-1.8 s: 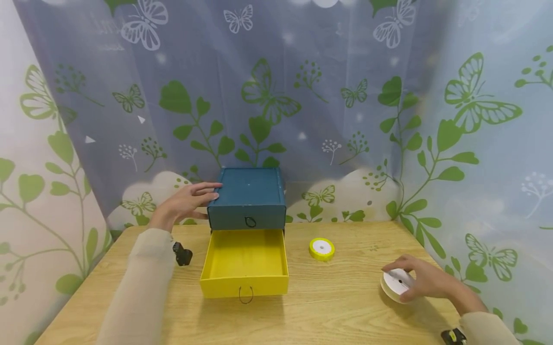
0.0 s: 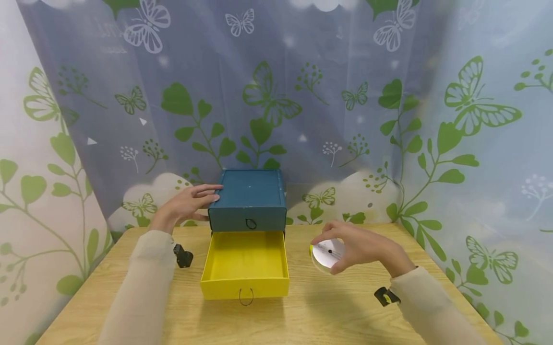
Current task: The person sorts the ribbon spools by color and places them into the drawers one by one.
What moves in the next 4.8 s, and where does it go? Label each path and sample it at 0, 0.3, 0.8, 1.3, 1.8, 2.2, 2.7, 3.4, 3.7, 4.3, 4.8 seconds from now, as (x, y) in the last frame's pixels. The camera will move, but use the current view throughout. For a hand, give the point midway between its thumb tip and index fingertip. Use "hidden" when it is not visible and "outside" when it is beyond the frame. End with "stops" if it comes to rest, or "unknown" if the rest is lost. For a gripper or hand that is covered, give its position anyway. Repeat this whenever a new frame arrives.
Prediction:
white ribbon spool: (328, 255) (318, 253) (305, 253) (295, 256) (283, 255) (272, 253) (260, 254) (255, 258) (256, 258) (259, 260) (259, 263)
right hand: (320, 256) (309, 255) (296, 254) (287, 257) (275, 257) (264, 255) (255, 257) (248, 258) (249, 258) (252, 258) (253, 257)

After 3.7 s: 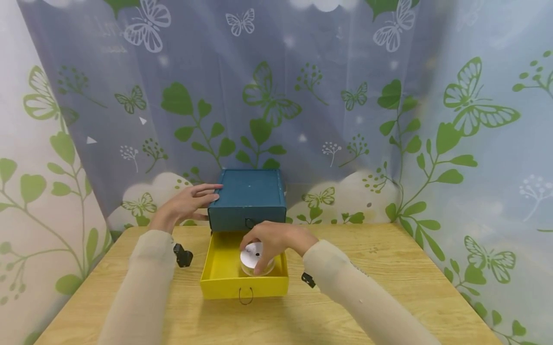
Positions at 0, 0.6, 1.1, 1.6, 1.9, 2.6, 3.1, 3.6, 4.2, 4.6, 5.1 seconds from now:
right hand: (248, 258) (252, 257) (253, 256) (255, 255) (258, 258) (259, 286) (258, 302) (251, 302) (248, 301) (248, 296) (250, 282)

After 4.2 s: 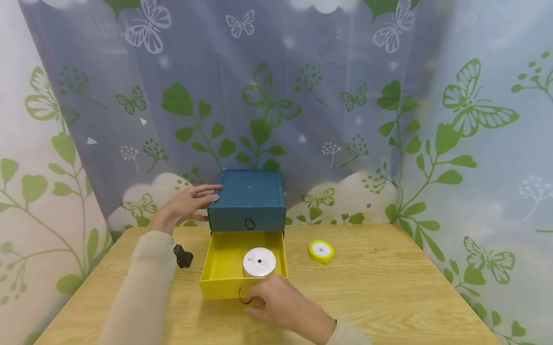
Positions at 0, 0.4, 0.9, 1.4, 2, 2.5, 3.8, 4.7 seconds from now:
yellow drawer with loop handle: (245, 272) (245, 271) (246, 266) (246, 265) (247, 263) (247, 259) (247, 248) (248, 243)
right hand: (248, 301) (248, 296) (250, 282) (251, 279) (252, 277) (252, 268) (252, 251) (253, 244)

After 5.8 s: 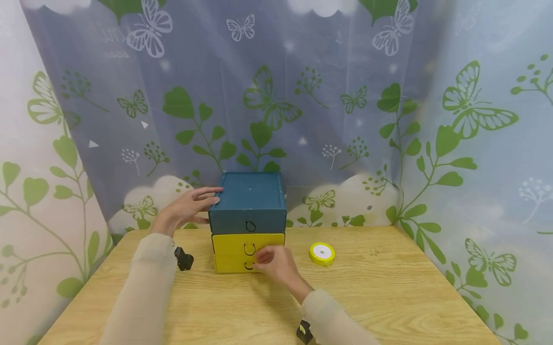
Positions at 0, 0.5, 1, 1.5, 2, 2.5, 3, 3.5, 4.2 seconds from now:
yellow drawer with loop handle: (247, 265) (247, 265) (247, 265) (247, 264) (247, 264) (247, 264) (246, 265) (247, 270) (247, 276)
right hand: (256, 258) (253, 264) (252, 267) (251, 266) (252, 266) (253, 268) (252, 269) (252, 276) (250, 283)

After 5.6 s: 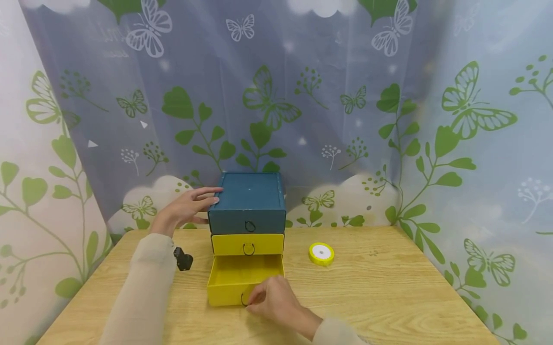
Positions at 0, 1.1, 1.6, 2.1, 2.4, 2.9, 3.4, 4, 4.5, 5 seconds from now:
yellow drawer with loop handle: (246, 285) (244, 295) stops
right hand: (249, 300) (246, 321) (248, 326) (248, 328) (259, 309) (303, 257) (316, 250) (314, 250) stops

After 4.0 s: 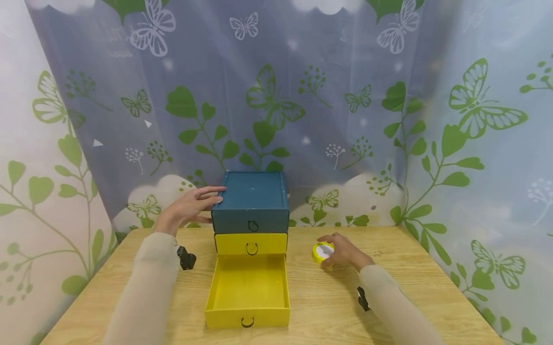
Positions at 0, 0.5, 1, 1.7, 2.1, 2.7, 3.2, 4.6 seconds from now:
yellow ribbon spool: (325, 253) (325, 254) (325, 256) (321, 258) (314, 259) (295, 264) (276, 266) (248, 282)
right hand: (318, 250) (317, 253) (318, 254) (315, 256) (307, 258) (289, 264) (272, 267) (247, 282)

